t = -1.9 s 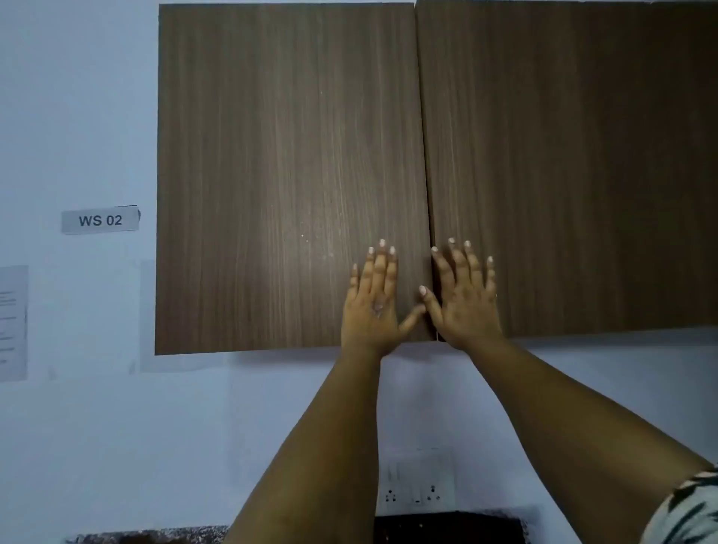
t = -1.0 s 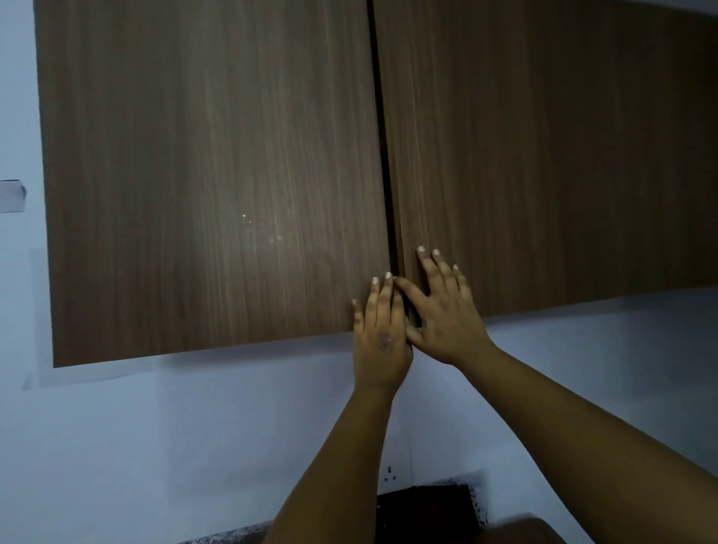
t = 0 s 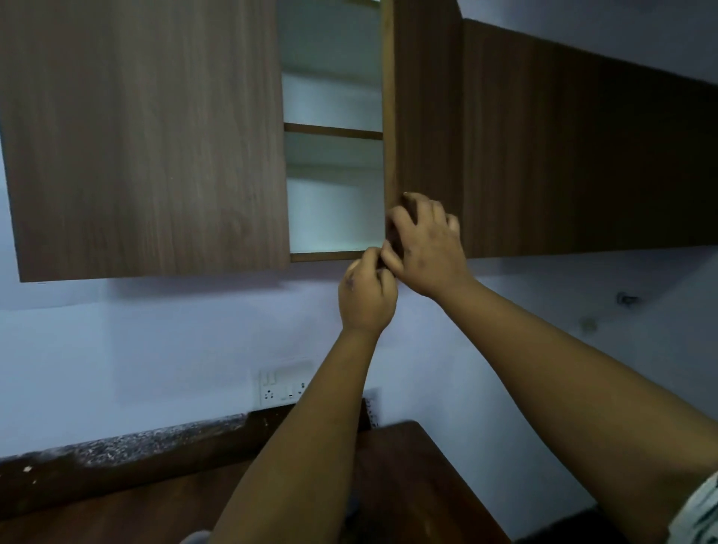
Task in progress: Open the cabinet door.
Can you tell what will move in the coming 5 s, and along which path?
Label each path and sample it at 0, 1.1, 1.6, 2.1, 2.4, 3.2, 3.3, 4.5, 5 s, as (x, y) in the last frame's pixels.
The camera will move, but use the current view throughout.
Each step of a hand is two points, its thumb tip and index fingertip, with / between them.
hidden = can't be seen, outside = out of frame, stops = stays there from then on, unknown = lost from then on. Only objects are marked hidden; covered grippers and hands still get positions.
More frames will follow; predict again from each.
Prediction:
wooden cabinet door with white inside: (426, 123) (564, 102) (448, 133) stops
wooden cabinet door with white inside: (144, 129) (144, 129) (144, 129) (144, 129) (144, 129) (156, 120) (157, 118) outside outside
left hand: (380, 269)/(387, 267) (650, 306)/(648, 260) (602, 264)/(602, 238) (350, 250)/(341, 206) (271, 272)/(262, 228) (244, 281)/(251, 232) (239, 281)/(247, 230) unknown
right hand: (388, 241)/(395, 218) (640, 247)/(650, 214) (608, 262)/(613, 220) (379, 248)/(388, 212) (287, 251)/(292, 222) (270, 220)/(282, 225) (267, 218)/(280, 224) outside outside

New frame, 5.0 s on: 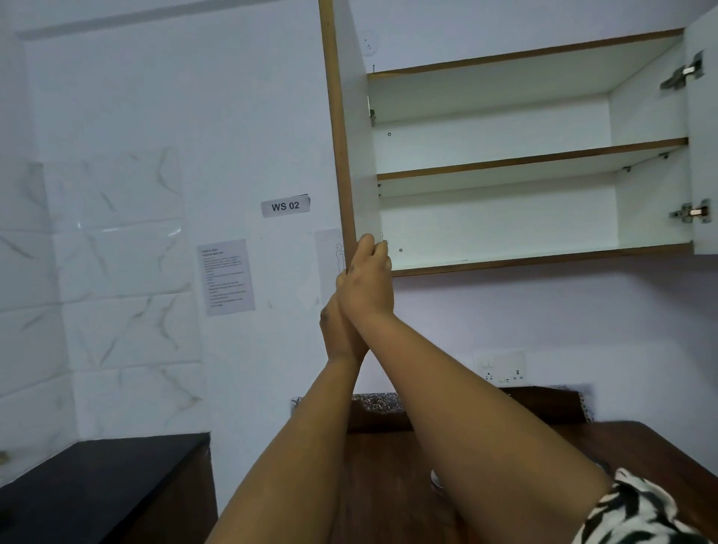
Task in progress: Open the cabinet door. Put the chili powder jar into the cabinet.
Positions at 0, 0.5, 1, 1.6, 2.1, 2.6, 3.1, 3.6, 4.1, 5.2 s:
wooden cabinet door with white inside: (355, 135) (370, 271) stops
red chili powder jar with steel lid: hidden (485, 525) (485, 525) (485, 525) (478, 521) (470, 412) (467, 357) (461, 349) (455, 334) (425, 248)
right hand: (353, 270)/(359, 251) (400, 305)/(409, 294) (548, 434)/(555, 426) (515, 504)/(517, 476) (472, 513)/(470, 487) (457, 388)/(467, 389) (465, 336)/(463, 344) (464, 328)/(462, 333) (463, 313)/(451, 319) (420, 263)/(435, 231)

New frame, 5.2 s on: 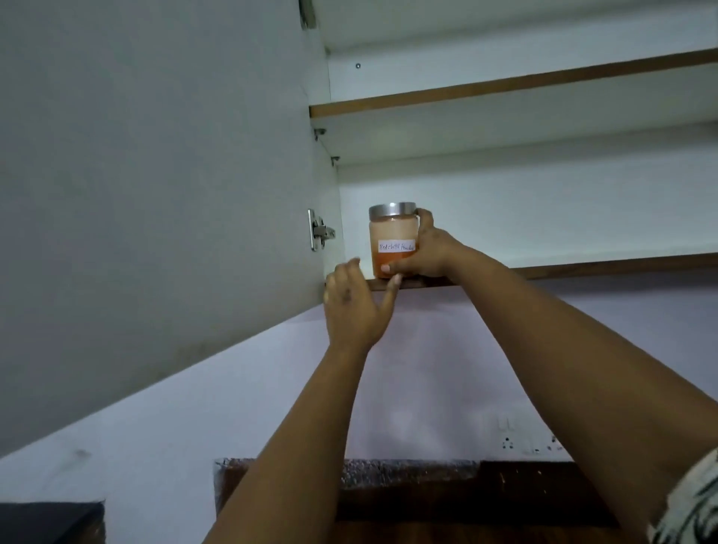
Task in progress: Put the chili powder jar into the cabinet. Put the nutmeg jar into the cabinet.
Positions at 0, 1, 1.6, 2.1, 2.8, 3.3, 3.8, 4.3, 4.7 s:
red chili powder jar with steel lid: (394, 240) (352, 250) stops
glass nutmeg jar with steel lid: outside outside outside outside outside outside (438, 519) (444, 511) (447, 496)
left hand: (394, 279)/(360, 266) (371, 308)/(357, 277) (375, 318)/(357, 282) (405, 471)/(373, 418) outside outside outside/(421, 530) outside/(428, 497) outside/(428, 469)
right hand: (383, 269)/(416, 210) (339, 272)/(366, 228) (380, 266)/(406, 248) (428, 416)/(458, 375) outside (386, 529)/(428, 503) (420, 497)/(456, 517) (437, 481)/(434, 492) (449, 464)/(432, 471)

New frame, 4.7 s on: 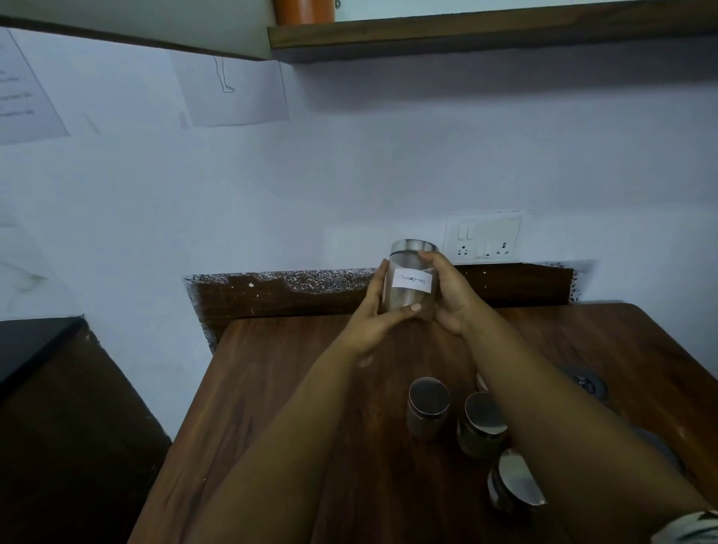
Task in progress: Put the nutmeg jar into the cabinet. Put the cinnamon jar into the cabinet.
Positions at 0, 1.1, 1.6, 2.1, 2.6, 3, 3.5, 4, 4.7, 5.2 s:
glass nutmeg jar with steel lid: (411, 280) outside outside stops
glass cinnamon jar with steel lid: (427, 408) (427, 408) (427, 408) (427, 408) (427, 408) (427, 408) (427, 408) (433, 399) (482, 293) (536, 282)
left hand: (428, 311)/(394, 261) outside (342, 27)/(332, 38) (343, 25)/(332, 36) (344, 28)/(331, 39) (367, 65)/(349, 23) (392, 305)/(362, 273) (406, 410)/(371, 373) (482, 328)/(436, 305) (533, 324)/(477, 275)
right hand: (415, 255)/(398, 264) outside outside outside outside (426, 31)/outside (432, 282)/(450, 248) (418, 421)/(419, 377) (447, 270)/(455, 265) (487, 255)/(493, 261)

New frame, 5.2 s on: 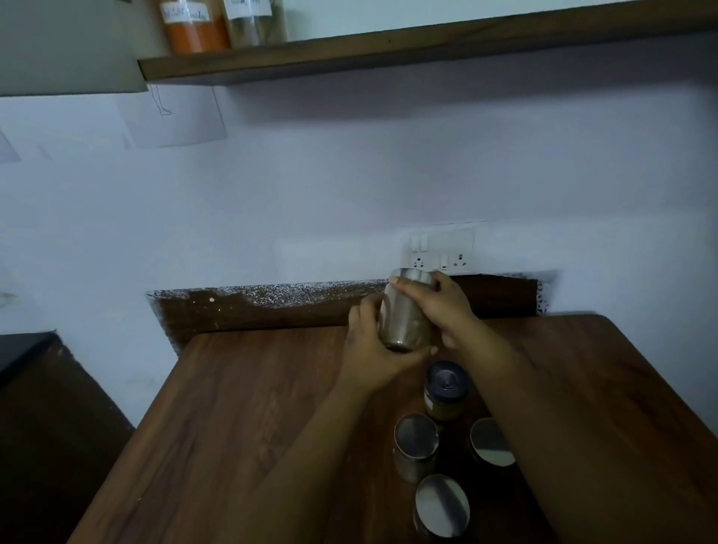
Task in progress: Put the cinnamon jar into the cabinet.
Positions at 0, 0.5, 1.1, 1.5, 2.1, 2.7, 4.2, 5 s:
glass cinnamon jar with steel lid: (407, 310) (410, 290) (417, 263) (409, 239) (394, 19) outside outside outside
left hand: (433, 349)/(386, 297) (424, 324)/(402, 288) (430, 297)/(395, 232) (418, 268)/(378, 221) (413, 114)/(347, 2) (369, 18)/outside (256, 27)/(258, 42) (258, 21)/(257, 39)
right hand: (392, 276)/(409, 280) (400, 260)/(404, 265) (405, 216)/(401, 223) (408, 259)/(419, 194) (394, 69)/outside outside (312, 20)/outside (309, 19)/outside

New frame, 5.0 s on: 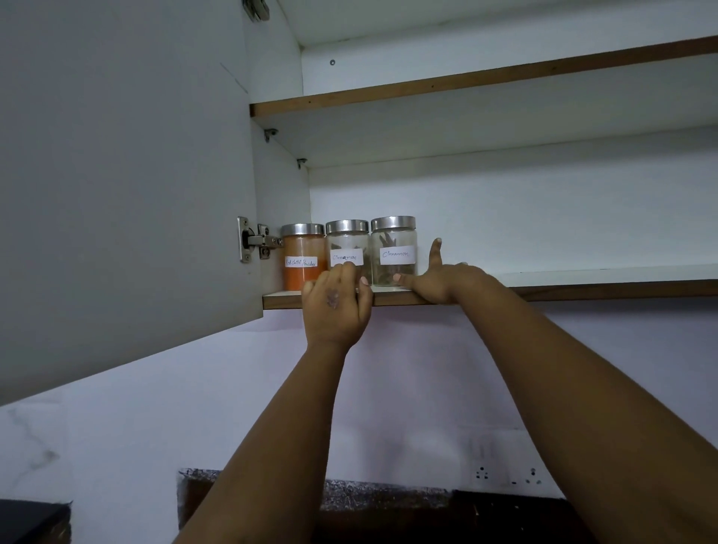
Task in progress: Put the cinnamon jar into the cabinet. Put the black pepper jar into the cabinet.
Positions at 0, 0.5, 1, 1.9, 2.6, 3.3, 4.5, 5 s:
left hand: (356, 278)/(351, 285) (371, 317)/(350, 292) outside/(383, 533) outside outside outside outside outside
right hand: (393, 274)/(438, 237) (431, 322)/(444, 280) outside/(515, 499) outside outside outside outside outside/(568, 517)

